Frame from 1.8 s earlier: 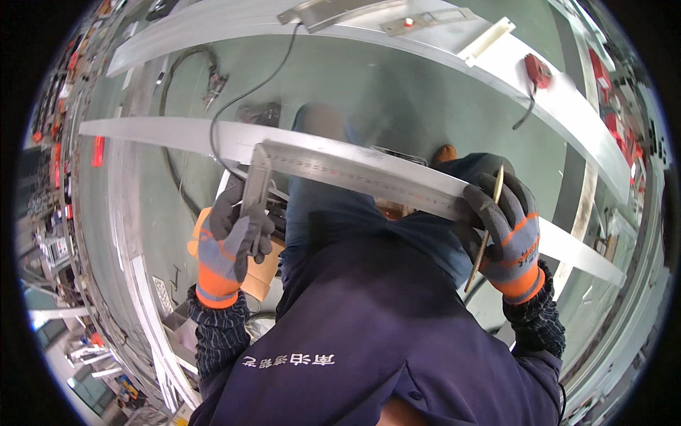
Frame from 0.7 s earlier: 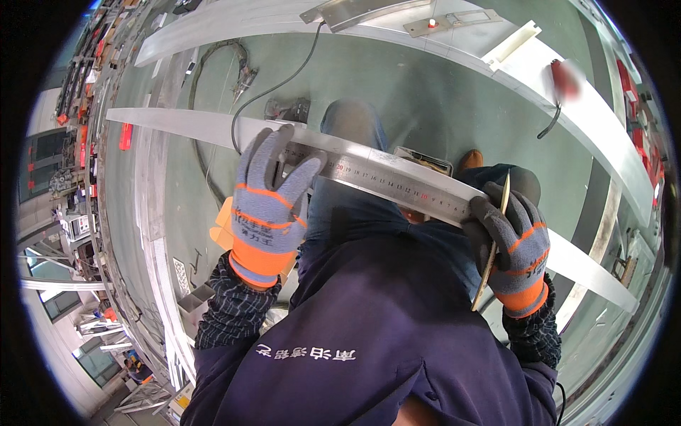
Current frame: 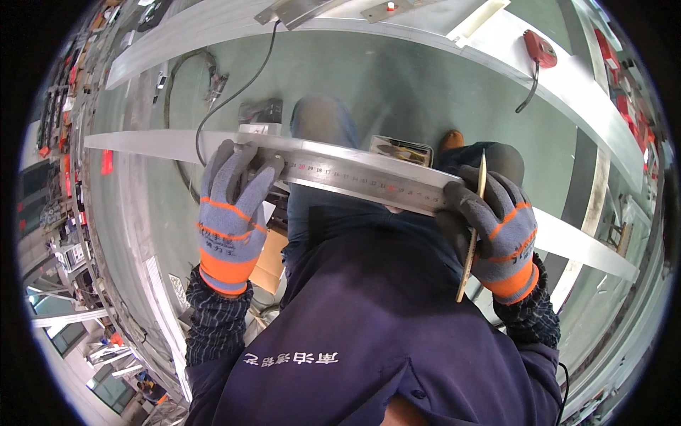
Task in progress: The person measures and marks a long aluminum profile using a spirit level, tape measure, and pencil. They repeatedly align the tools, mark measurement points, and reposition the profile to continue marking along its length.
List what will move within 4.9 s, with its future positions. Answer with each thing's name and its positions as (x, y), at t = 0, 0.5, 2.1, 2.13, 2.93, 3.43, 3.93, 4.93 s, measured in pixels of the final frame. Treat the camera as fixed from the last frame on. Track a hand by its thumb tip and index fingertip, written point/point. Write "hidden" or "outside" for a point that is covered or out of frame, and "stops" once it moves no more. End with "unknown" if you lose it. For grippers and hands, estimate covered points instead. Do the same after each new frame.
wooden pencil: (475, 227) (478, 228) (479, 228) (479, 228) (476, 227) (474, 227) (478, 227) (413, 116)
right hand: (447, 219)/(454, 189) (448, 223)/(458, 191) (448, 221)/(457, 192) (448, 221)/(456, 192) (442, 222)/(454, 190) (440, 220)/(452, 189) (447, 220)/(456, 191) (366, 133)/(345, 119)

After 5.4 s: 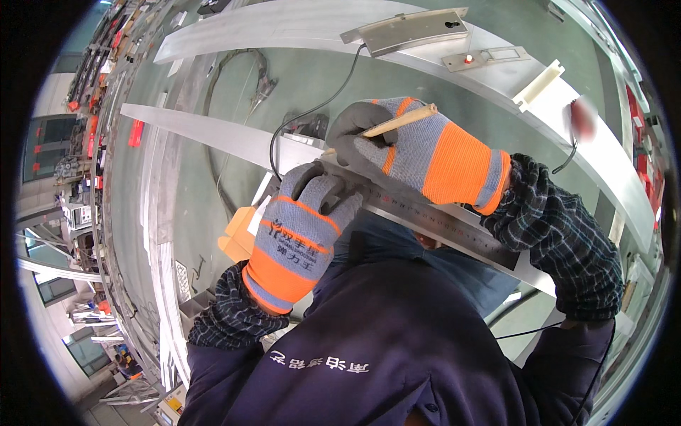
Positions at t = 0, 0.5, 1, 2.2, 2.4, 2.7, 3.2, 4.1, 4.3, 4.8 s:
steel try square ruler: (410, 209) (416, 215) (409, 210) (407, 209) (405, 212) (402, 233) (400, 227) stops
wooden pencil: (383, 128) (370, 139) (436, 160) (568, 273) (575, 283) (526, 264) (515, 275) stops
left hand: (326, 215)/(354, 196) (328, 217)/(354, 198) (320, 217)/(356, 195) (305, 209)/(345, 188) (303, 212)/(340, 191) (297, 228)/(326, 210) (300, 228)/(340, 202) (294, 222)/(332, 202) stops
right hand: (351, 150)/(352, 143) (347, 157)/(336, 147) (411, 184)/(398, 160) (550, 270)/(541, 264) (543, 284)/(547, 255) (492, 291)/(507, 247) (490, 285)/(499, 263) (493, 283)/(493, 266) stops

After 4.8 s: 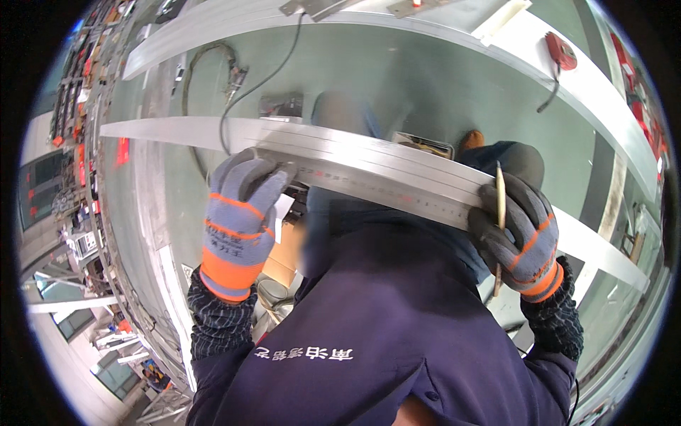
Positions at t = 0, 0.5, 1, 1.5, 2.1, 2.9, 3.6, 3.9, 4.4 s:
wooden pencil: (501, 227) (502, 227) (502, 228) (502, 227) (499, 227) (500, 226) (545, 206) (416, 126) (321, 109)
left hand: (257, 198)/(287, 170) (258, 197)/(290, 170) (258, 196)/(289, 171) (267, 195)/(292, 169) (257, 196)/(288, 169) (254, 198)/(286, 170) (263, 195)/(291, 171) (273, 193)/(295, 171) (281, 195)/(299, 173)
right hand: (486, 233)/(476, 218) (483, 230)/(480, 220) (482, 231)/(480, 219) (481, 230)/(480, 219) (484, 232)/(473, 214) (481, 235)/(474, 218) (521, 219)/(510, 177) (384, 138)/(352, 122) (302, 128)/(287, 120)

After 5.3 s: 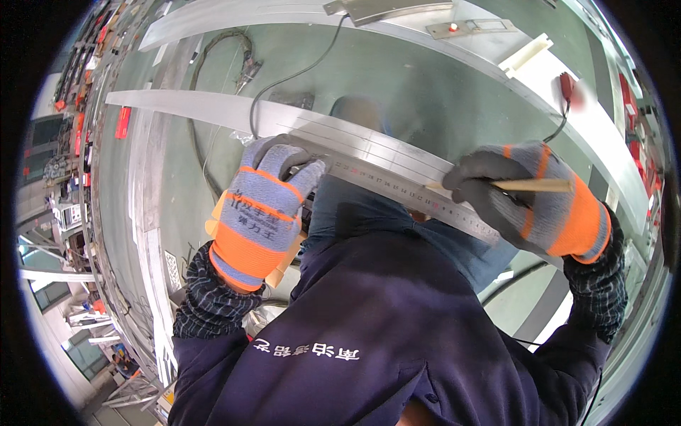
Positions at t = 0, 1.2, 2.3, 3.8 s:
steel try square ruler: (383, 185) (342, 149) outside (288, 3)
wooden pencil: (500, 185) (553, 179) (542, 182) (543, 184)
left hand: (286, 187)/(325, 160) (240, 129)/(212, 67) (231, 72)/(224, 49) (236, 69)/(224, 43)
right hand: (482, 194)/(461, 180) (542, 167)/(527, 149) (526, 178)/(519, 157) (529, 174)/(519, 158)

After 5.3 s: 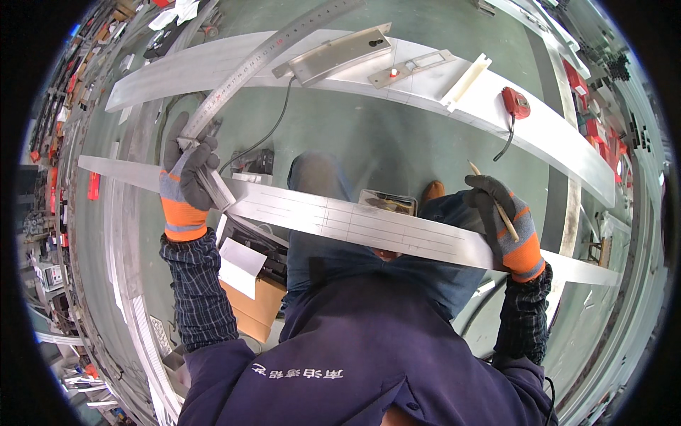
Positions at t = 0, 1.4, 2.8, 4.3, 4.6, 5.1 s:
steel try square ruler: (243, 72) (228, 84) (186, 156) (166, 172) stops
wooden pencil: (496, 202) (496, 203) (465, 135) (462, 190) (486, 210) (468, 214)
long narrow aluminum profile: (349, 222) (350, 220) (356, 207) (360, 231) stops
cream plastic lock housing: (466, 82) (466, 82) (404, 97) (365, 193) (368, 196) (362, 198)
left hand: (201, 144)/(187, 116) (199, 143)/(189, 114) (162, 183)/(149, 163) (292, 195)/(299, 156) (287, 190)/(295, 154) (277, 184)/(291, 162)
right hand: (478, 201)/(471, 184) (478, 204)/(469, 187) (442, 151)/(441, 113) (442, 200)/(434, 177) (463, 215)/(456, 192) (447, 219)/(440, 203)

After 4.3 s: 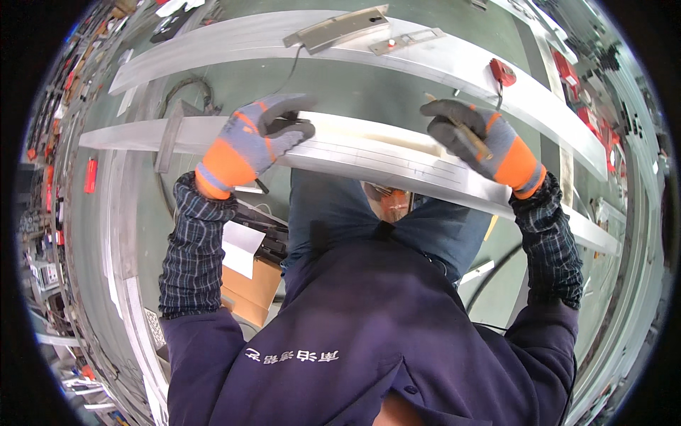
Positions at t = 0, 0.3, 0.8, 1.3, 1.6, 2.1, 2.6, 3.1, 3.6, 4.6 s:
wooden pencil: (460, 127) (484, 146) (467, 152) (466, 153) (468, 152) (468, 154) (468, 159) (463, 159) (449, 159) hidden
cream plastic lock housing: (370, 134) (375, 137) (368, 140) (370, 141) (370, 140) (369, 143) (372, 151) (376, 150) (362, 152) (390, 150)
slotted metal plate with red button: (408, 40) (408, 40) (408, 40) (408, 40) (408, 40) (408, 40) (408, 40) (415, 40) (403, 44) (377, 146)
left hand: (301, 135)/(308, 102) (297, 130)/(305, 100) (287, 124)/(301, 108) (289, 127)/(302, 112) (288, 128)/(303, 114) (287, 130)/(301, 113) (381, 46)/(376, 25) (388, 57)/(374, 44) (371, 54)/(365, 41) (314, 156)/(331, 126)
right hand: (443, 136)/(433, 118) (463, 150)/(454, 133) (448, 157)/(440, 144) (449, 158)/(442, 146) (450, 160)/(441, 147) (450, 164)/(442, 149) (450, 167)/(446, 151) (448, 166)/(443, 155) (434, 166)/(430, 154) (465, 50)/(465, 53)

